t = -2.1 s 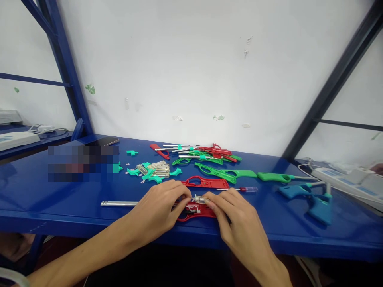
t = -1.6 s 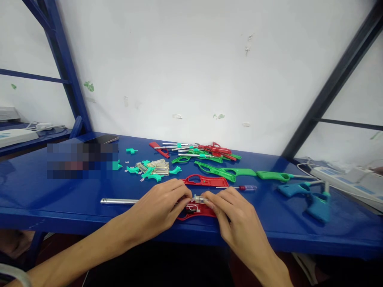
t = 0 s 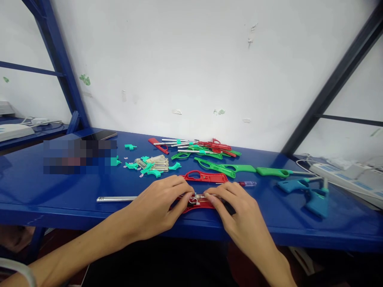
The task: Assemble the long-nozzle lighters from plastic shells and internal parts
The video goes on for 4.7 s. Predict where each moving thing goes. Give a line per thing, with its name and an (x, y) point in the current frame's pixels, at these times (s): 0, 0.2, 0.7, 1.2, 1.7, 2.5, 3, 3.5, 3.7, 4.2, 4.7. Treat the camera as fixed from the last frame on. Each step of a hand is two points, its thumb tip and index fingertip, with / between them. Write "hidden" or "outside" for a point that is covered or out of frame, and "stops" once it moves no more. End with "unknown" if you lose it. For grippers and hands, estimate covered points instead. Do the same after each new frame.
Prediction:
red lighter body with metal nozzle: (192, 203) (192, 202) (192, 202) (192, 209) (184, 202) (181, 202) (182, 201) (183, 201) (183, 202) (184, 199) (186, 201)
teal plastic trigger: (132, 166) (132, 166) (132, 166) (132, 166) (131, 166) (131, 165) (175, 182) (171, 186) (176, 194) (175, 197) (179, 199)
left hand: (191, 195)/(196, 201) (189, 193)/(197, 197) (187, 198)/(201, 194) (187, 203)/(203, 199) (141, 156)/(147, 155) (143, 163)/(141, 166) (168, 184)/(174, 188) (175, 185)/(180, 189) (180, 182)/(180, 193) (181, 186)/(179, 197) (181, 192)/(181, 196)
right hand: (211, 195)/(204, 198) (211, 194)/(204, 196) (208, 199)/(203, 199) (208, 204)/(202, 206) (209, 204)/(206, 198) (205, 218)/(194, 207) (202, 209)/(189, 207) (193, 207)/(186, 208) (191, 205)/(189, 213) (195, 199)/(191, 206) (195, 202)/(188, 208)

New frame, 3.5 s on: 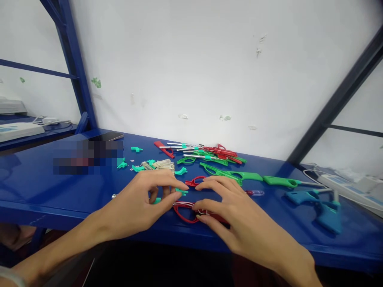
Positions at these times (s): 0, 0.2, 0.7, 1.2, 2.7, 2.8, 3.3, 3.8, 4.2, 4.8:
teal plastic trigger: (181, 192) (185, 201) (183, 203) (187, 206) (189, 201) (189, 201) (187, 200) (187, 196) (188, 193) (190, 197)
left hand: (184, 191)/(188, 195) (188, 189)/(187, 200) (189, 192)/(186, 203) (189, 198)/(188, 203) (188, 196)/(186, 202) (189, 197)/(186, 201) (188, 192)/(182, 200) (188, 190)/(183, 196) (187, 189)/(182, 194) (187, 197)/(181, 201)
right hand: (201, 215)/(194, 215) (200, 213)/(197, 221) (203, 207)/(199, 213) (202, 210)/(195, 216) (200, 197)/(199, 206) (199, 197)/(200, 206) (201, 197)/(201, 200) (202, 193)/(197, 198) (208, 192)/(200, 191) (206, 193)/(207, 195)

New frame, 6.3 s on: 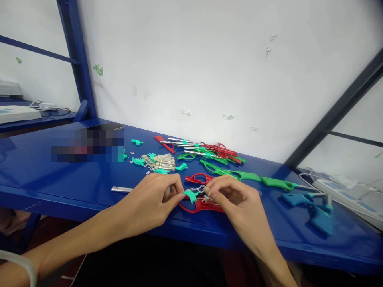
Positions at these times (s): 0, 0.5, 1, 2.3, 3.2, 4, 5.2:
left hand: (184, 193)/(181, 201) (185, 192)/(180, 197) (186, 194)/(181, 201) (186, 197)/(177, 207) (183, 193)/(187, 201) (183, 195)/(187, 200) (185, 186)/(187, 195)
right hand: (209, 189)/(210, 195) (210, 189)/(210, 200) (211, 189)/(213, 206) (207, 193)/(212, 211) (207, 207)/(206, 213) stops

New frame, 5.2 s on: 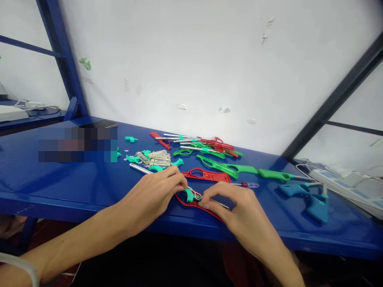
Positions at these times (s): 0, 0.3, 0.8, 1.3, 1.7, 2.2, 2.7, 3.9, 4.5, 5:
red lighter body with metal nozzle: (195, 199) (195, 200) (196, 199) (196, 200) (196, 200) (196, 200) (196, 200) (196, 201) (196, 215) (195, 213)
teal plastic trigger: (189, 195) (189, 195) (190, 195) (190, 196) (191, 197) (190, 197) (191, 196) (190, 198) (192, 214) (191, 213)
left hand: (180, 182)/(183, 191) (180, 182)/(184, 190) (182, 184)/(185, 190) (182, 184)/(185, 191) (183, 184)/(185, 193) (177, 185)/(186, 195) (184, 187)/(185, 193) (166, 188)/(183, 195) (159, 206)/(186, 209) (168, 211)/(185, 204)
right hand: (204, 200)/(201, 207) (205, 201)/(201, 208) (206, 201)/(201, 208) (205, 200)/(201, 207) (205, 201)/(203, 208) (203, 201)/(202, 205) (209, 203)/(202, 203) (205, 206)/(197, 185) (200, 219)/(194, 217) (203, 207)/(194, 213)

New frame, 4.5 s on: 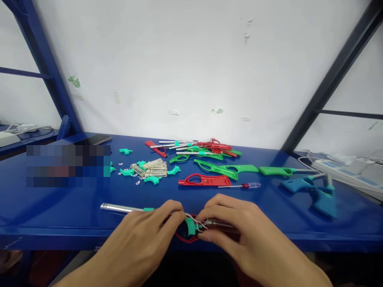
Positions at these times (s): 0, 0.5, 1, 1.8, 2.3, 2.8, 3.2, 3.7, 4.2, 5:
left hand: (155, 222)/(185, 221) (165, 226)/(183, 216) (160, 221)/(184, 214) (159, 222)/(185, 217) (156, 220)/(186, 218) (155, 222)/(185, 220) (160, 217)/(185, 220) (169, 211)/(186, 216) (170, 214)/(187, 216) (162, 223)/(187, 214)
right hand: (200, 230)/(193, 229) (203, 217)/(194, 225) (201, 225)/(202, 233) (215, 226)/(207, 233) (211, 228)/(208, 237) (213, 220)/(195, 221) (207, 223)/(201, 226) (213, 214)/(202, 222) (209, 215)/(199, 220) (219, 227)/(213, 228)

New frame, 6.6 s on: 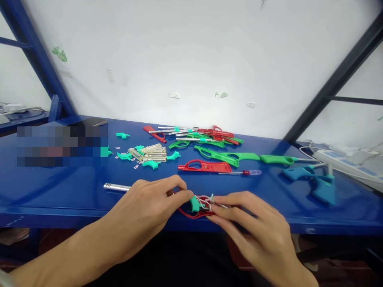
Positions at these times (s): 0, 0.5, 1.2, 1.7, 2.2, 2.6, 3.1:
teal plastic trigger: (194, 205) (197, 205) (200, 207) (202, 209) stops
left hand: (167, 195)/(191, 199) (169, 195)/(190, 202) (190, 203)/(199, 204) (181, 215)/(198, 207) (184, 217)/(202, 204) (191, 217)/(202, 200) (177, 200)/(195, 210)
right hand: (215, 214)/(212, 212) (214, 214)/(215, 214) (221, 215)/(212, 204) stops

